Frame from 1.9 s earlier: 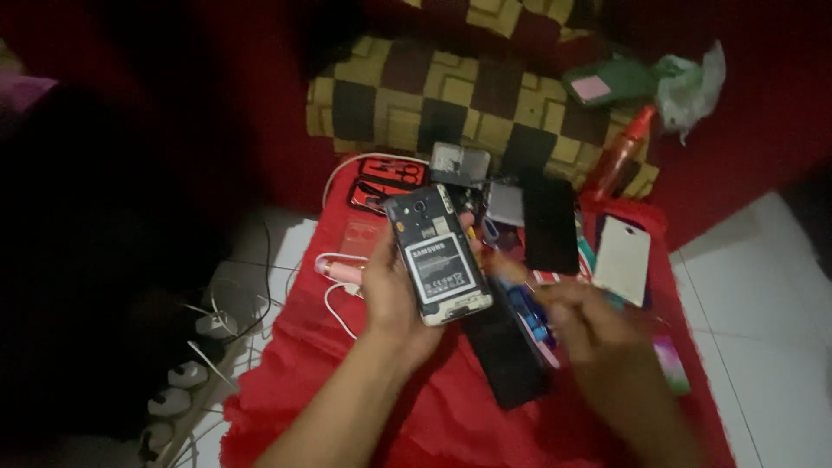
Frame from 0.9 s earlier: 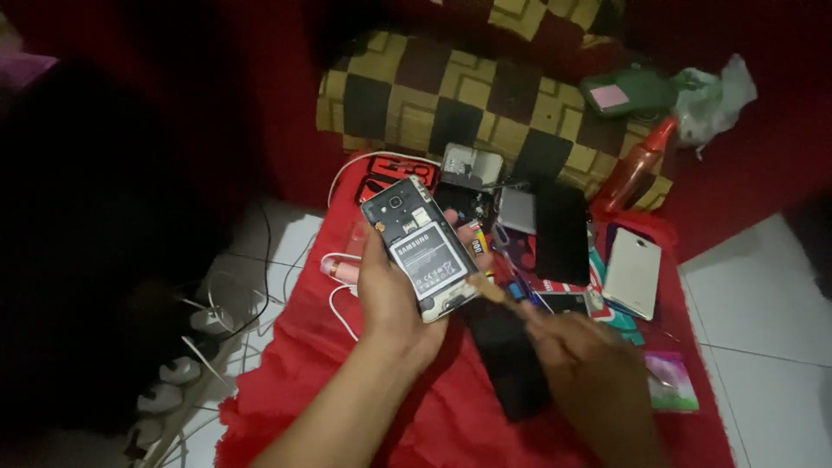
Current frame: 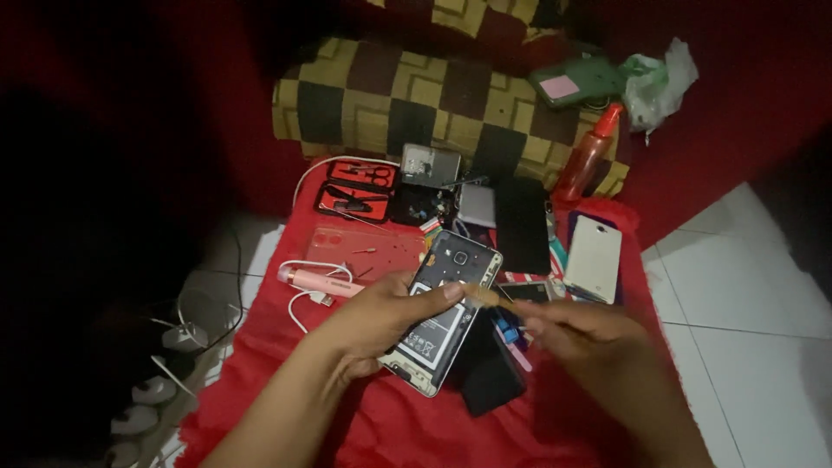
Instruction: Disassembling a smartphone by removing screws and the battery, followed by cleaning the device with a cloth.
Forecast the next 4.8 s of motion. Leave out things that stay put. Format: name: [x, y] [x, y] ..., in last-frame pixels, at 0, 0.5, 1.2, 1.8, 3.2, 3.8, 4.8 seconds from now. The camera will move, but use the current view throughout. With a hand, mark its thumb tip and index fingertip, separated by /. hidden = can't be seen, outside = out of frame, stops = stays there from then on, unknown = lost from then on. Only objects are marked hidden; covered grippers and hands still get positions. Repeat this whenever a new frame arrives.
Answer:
Samsung smartphone with exposed battery: [441, 312] [441, 309] [457, 287] [450, 292] [413, 274] [425, 273] [433, 279]
small wooden brush: [494, 300] [513, 262] [492, 248] [450, 272] [485, 264] stops
blue screwdriver: [507, 330] [507, 330] hidden hidden [521, 293] [498, 284] [497, 288]
left hand: [451, 293]/[459, 302] [457, 294]/[460, 303] [468, 298]/[450, 231] [430, 301]/[459, 216] [387, 233]/[406, 191] [420, 248]/[431, 214] [427, 257]/[440, 225]
right hand: [533, 331]/[518, 312] [554, 302]/[543, 286] [516, 311]/[513, 269] [496, 326]/[480, 288] [557, 314]/[546, 277] [522, 299]/[519, 294] [507, 311]/[513, 286]

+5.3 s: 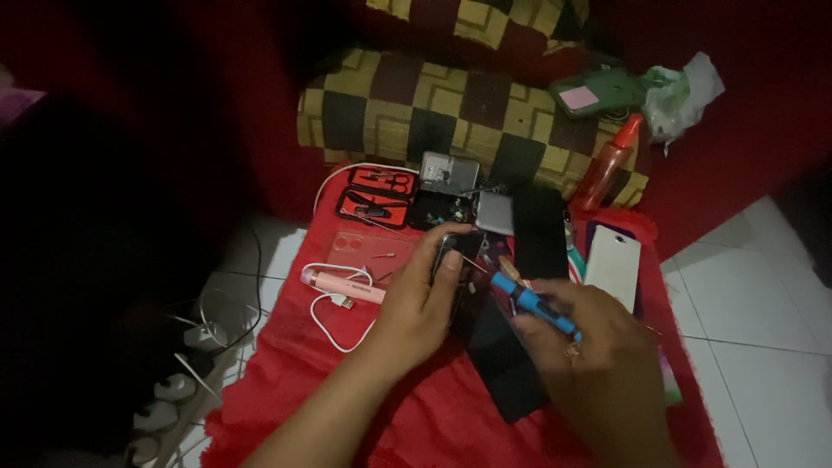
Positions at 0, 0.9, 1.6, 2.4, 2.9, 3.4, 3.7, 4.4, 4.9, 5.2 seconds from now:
left hand: [454, 259]/[466, 228] [452, 255]/[464, 230] [450, 253]/[465, 231] [444, 290]/[467, 232] [446, 289]/[468, 230] [445, 290]/[466, 231] [446, 290]/[467, 229] [450, 296]/[463, 230] [451, 296]/[465, 231] [468, 280]/[461, 231]
right hand: [525, 322]/[540, 293] [528, 320]/[532, 308] [539, 310]/[536, 298] [521, 329]/[552, 279] [531, 321]/[544, 288] [533, 319]/[531, 306] [519, 326]/[546, 287] [528, 314]/[534, 300] [519, 321]/[535, 294] [544, 321]/[553, 299]

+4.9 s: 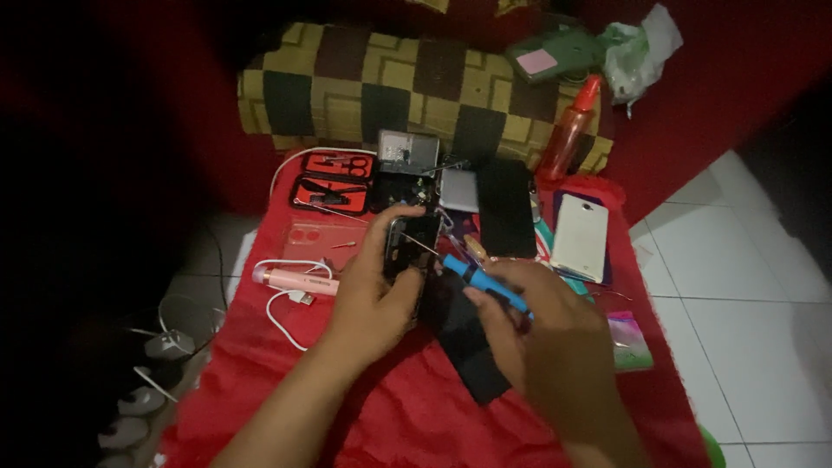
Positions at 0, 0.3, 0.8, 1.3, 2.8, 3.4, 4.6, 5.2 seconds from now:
Samsung smartphone with exposed battery: [410, 263] [402, 260] [416, 278] [408, 255] stops
blue screwdriver: [477, 278] [496, 278] [503, 273] [499, 274] stops
left hand: [409, 279]/[416, 209] [424, 260]/[413, 209] [431, 259]/[428, 215] [426, 260]/[427, 213] stops
right hand: [477, 298]/[491, 269] [504, 295]/[512, 272] [511, 296]/[519, 261] [511, 295]/[520, 270] [516, 288]/[522, 272] [491, 298]/[523, 262] [503, 298]/[528, 259] [505, 287]/[515, 279]

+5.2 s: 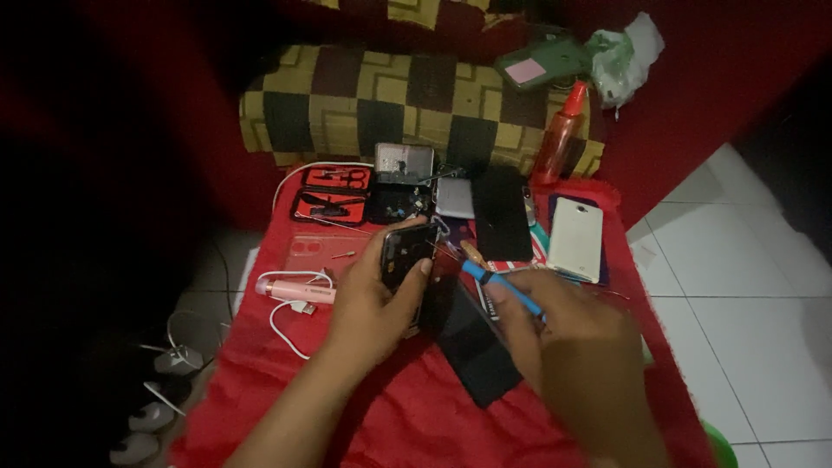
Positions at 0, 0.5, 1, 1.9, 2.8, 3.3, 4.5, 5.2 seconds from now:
Samsung smartphone with exposed battery: [404, 266] [406, 284] [407, 267] [406, 269] [407, 268] [408, 270] [407, 280] [407, 278]
blue screwdriver: [493, 282] [504, 273] [508, 275] [508, 277] [509, 276] [510, 275] [504, 280] [515, 279]
left hand: [421, 269]/[417, 225] [423, 267]/[419, 225] [425, 272]/[425, 230] [425, 272]/[423, 225] [425, 272]/[422, 230] [424, 271]/[422, 231] [406, 297]/[427, 232] [404, 294]/[415, 215]
right hand: [501, 293]/[511, 285] [506, 292]/[522, 267] [513, 293]/[527, 273] [504, 298]/[528, 259] [511, 299]/[526, 272] [513, 294]/[526, 268] [517, 289]/[529, 283] [524, 279]/[538, 289]

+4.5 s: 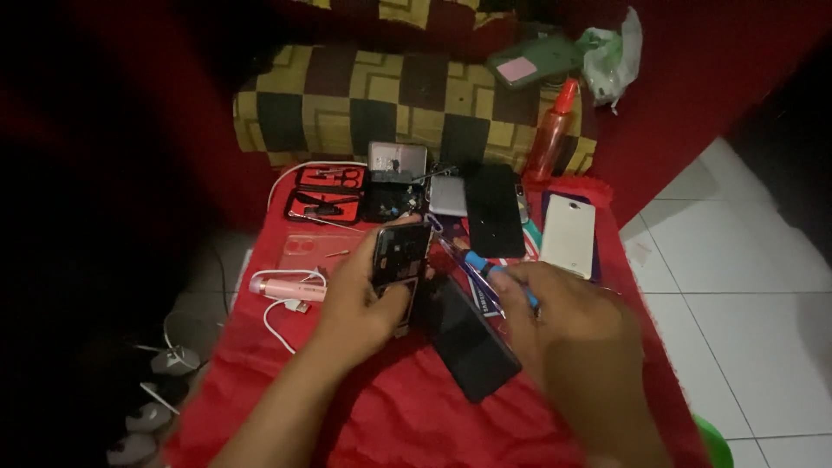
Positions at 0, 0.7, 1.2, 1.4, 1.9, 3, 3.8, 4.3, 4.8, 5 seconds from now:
blue screwdriver: [493, 272] [503, 271] [477, 279] [477, 279] [479, 283] stops
left hand: [397, 291]/[416, 226] [395, 288]/[404, 209] [393, 283]/[401, 208] [399, 285]/[405, 209] [423, 274]/[416, 219] [420, 268]/[412, 229] [419, 270]/[409, 229] [417, 268]/[406, 225] stops
right hand: [505, 281]/[518, 275] [512, 270]/[527, 281] [475, 294]/[492, 275] [472, 296]/[491, 269] [478, 299]/[489, 274] [481, 314]/[490, 282] [481, 310]/[488, 280] [477, 305]/[489, 286] stops

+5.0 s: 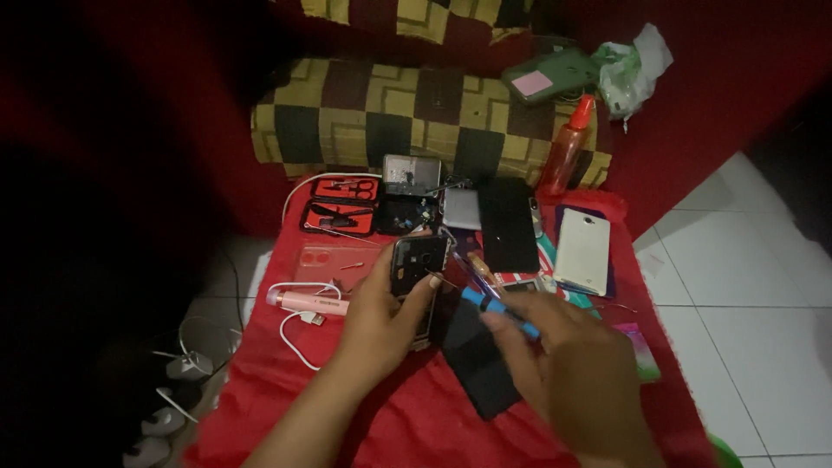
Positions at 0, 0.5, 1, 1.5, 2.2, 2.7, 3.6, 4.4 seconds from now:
blue screwdriver: [493, 306] [492, 303] [491, 309] [498, 303] [510, 297] [515, 306] [511, 306] [500, 298]
left hand: [430, 285]/[419, 238] [430, 283]/[420, 240] [429, 288]/[419, 242] [438, 295]/[424, 241] [438, 286]/[426, 256] [388, 288]/[416, 230] [373, 253]/[423, 225] [380, 252]/[434, 231]
right hand: [497, 322]/[505, 301] [495, 326]/[505, 292] [491, 327]/[507, 306] [508, 308]/[526, 333] [513, 319]/[527, 293] [515, 328]/[528, 302] [515, 322]/[529, 286] [511, 325]/[521, 279]

